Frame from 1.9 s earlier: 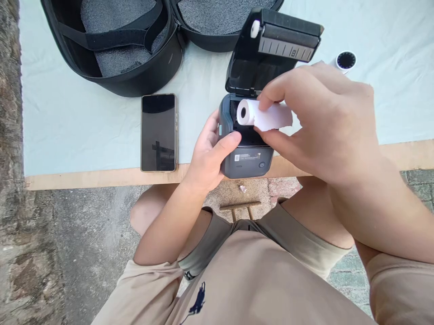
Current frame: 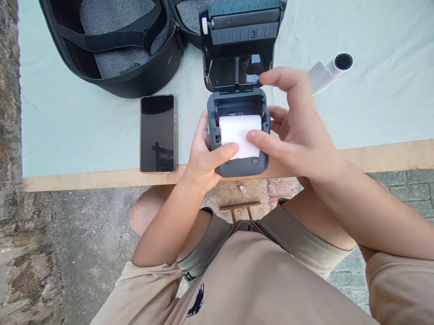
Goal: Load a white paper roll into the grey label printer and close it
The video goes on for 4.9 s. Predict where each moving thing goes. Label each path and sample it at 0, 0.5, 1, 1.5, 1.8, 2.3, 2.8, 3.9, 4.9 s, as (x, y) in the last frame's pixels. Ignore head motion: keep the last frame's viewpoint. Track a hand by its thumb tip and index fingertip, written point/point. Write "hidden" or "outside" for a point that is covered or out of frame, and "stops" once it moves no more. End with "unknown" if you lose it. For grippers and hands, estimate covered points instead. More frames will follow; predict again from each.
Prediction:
grey label printer: (238, 134) (240, 134) (247, 135) (243, 137) (243, 135) (242, 134) (242, 134) stops
white paper roll with narrow core: (240, 128) (244, 131) (250, 158) (245, 167) (246, 163) (243, 162) (245, 159) (244, 127) (252, 126)
left hand: (241, 143)/(228, 109) (239, 141)/(219, 102) (247, 159)/(224, 98) (232, 124)/(227, 106) (209, 114)/(236, 112) (208, 117)/(226, 124) (208, 114)/(235, 118) (206, 113)/(234, 110) (217, 114)/(239, 110)
right hand: (249, 135)/(250, 86) (250, 152)/(246, 99) (268, 106)/(260, 90) (245, 145)/(244, 97) (244, 138)/(244, 93) (249, 150)/(242, 95) (253, 136)/(251, 103) (294, 68)/(289, 84) (258, 132)/(251, 115)

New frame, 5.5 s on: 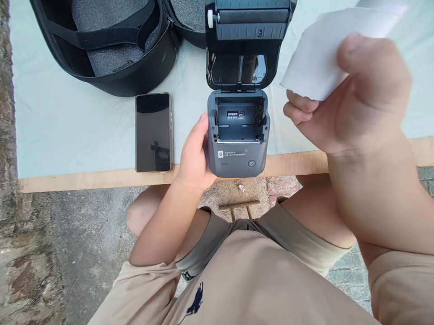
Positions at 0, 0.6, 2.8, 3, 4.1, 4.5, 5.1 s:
white paper roll with narrow core: (353, 41) (279, 92) (278, 97) stops
white paper roll with wide black core: (336, 61) (336, 61) hidden (264, 109) (245, 124) (239, 126) (245, 132)
left hand: (204, 113)/(230, 111) (204, 112)/(231, 111) (203, 110)/(234, 111) (222, 116)/(231, 106) (227, 117)/(233, 109) (234, 134)/(225, 106) (241, 149)/(228, 99)
right hand: (314, 58)/(315, 52) (266, 114)/(274, 79) unknown

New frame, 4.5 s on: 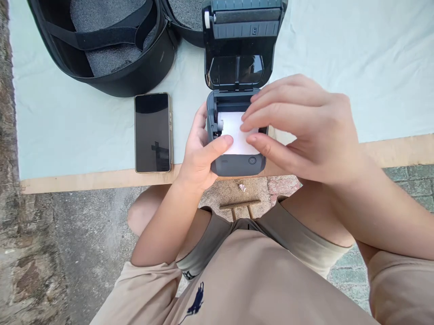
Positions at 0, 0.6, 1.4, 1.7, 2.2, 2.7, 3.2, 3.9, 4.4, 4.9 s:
white paper roll with wide black core: (239, 125) (245, 132) (238, 165) (239, 162) (234, 158) (243, 125) (246, 128) (374, 19) (327, 63) (331, 59)
left hand: (233, 133)/(224, 105) (241, 148)/(228, 98) (226, 131)/(230, 113) (207, 114)/(233, 114) (202, 116)/(219, 120) (213, 113)/(232, 107) (219, 111)/(237, 105) (211, 113)/(232, 112) (211, 114)/(231, 110) (208, 114)/(231, 107)
right hand: (247, 137)/(244, 141) (275, 92)/outside (250, 140)/(235, 135) (250, 140)/(235, 131) (250, 141)/(236, 127) (266, 122)/(256, 86) (252, 130)/(247, 120) (359, 24)/(352, 18) (303, 91)/(322, 50) (272, 102)/(257, 79)

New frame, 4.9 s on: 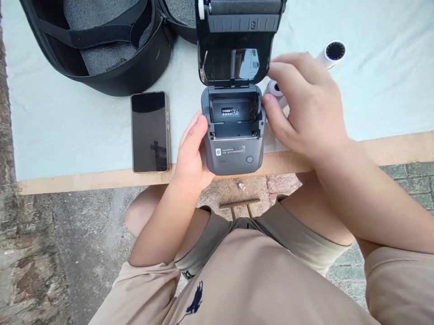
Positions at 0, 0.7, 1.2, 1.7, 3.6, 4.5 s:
white paper roll with narrow core: (274, 92) (285, 75) (312, 57) (253, 102) (240, 127) (238, 162)
left hand: (204, 112)/(228, 105) (204, 109)/(226, 110) (203, 112)/(227, 110) (226, 122)/(228, 108) (239, 149)/(190, 88) (222, 123)/(228, 101)
right hand: (269, 101)/(254, 77) (271, 96)/(293, 26) (296, 68)/outside (256, 119)/(246, 94) unknown

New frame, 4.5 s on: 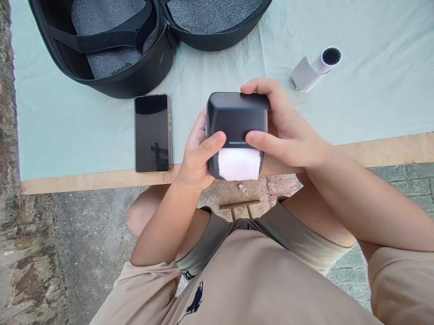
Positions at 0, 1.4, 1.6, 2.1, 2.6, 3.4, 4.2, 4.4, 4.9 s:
white paper roll with narrow core: (239, 162) (240, 125) (241, 124) (344, 56) (298, 87) (277, 105) stops
white paper roll with wide black core: (322, 66) (322, 66) (322, 66) hidden hidden (321, 65) (351, 35) (291, 90) (243, 124)
left hand: (223, 124)/(229, 104) (215, 109)/(232, 103) (219, 113)/(234, 104) (215, 113)/(231, 106) (208, 112)/(228, 112) (211, 114)/(226, 115) (211, 112)/(230, 112) (213, 113)/(230, 107) (222, 118)/(227, 106)
right hand: (245, 141)/(240, 97) (262, 77)/(289, 66) (246, 126)/(243, 118) (315, 71)/(311, 44) (267, 109)/(285, 85) (299, 91)/(316, 44) (338, 55)/outside (264, 124)/(264, 89) (256, 121)/(249, 127)

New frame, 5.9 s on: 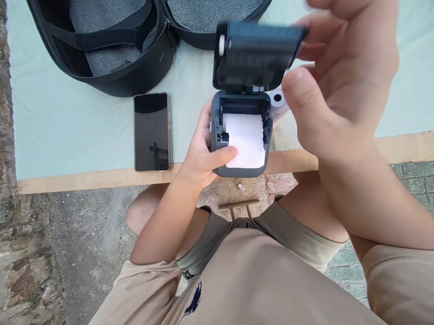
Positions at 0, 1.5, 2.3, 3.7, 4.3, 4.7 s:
grey label printer: (241, 133) (243, 129) (242, 123) (238, 130) stops
white paper roll with wide black core: (243, 129) (243, 160) (247, 156) (239, 115) (244, 122) (379, 20)
left hand: (242, 146)/(229, 99) (228, 128)/(239, 109) (236, 118)/(235, 103) (213, 111)/(231, 110) (217, 112)/(231, 106) (213, 116)/(230, 109)
right hand: (290, 72)/(276, 17) (255, 134)/(247, 90) (251, 129)/(244, 95) (264, 88)/(264, 96) (251, 126)/(242, 112) (383, 21)/(350, 39)

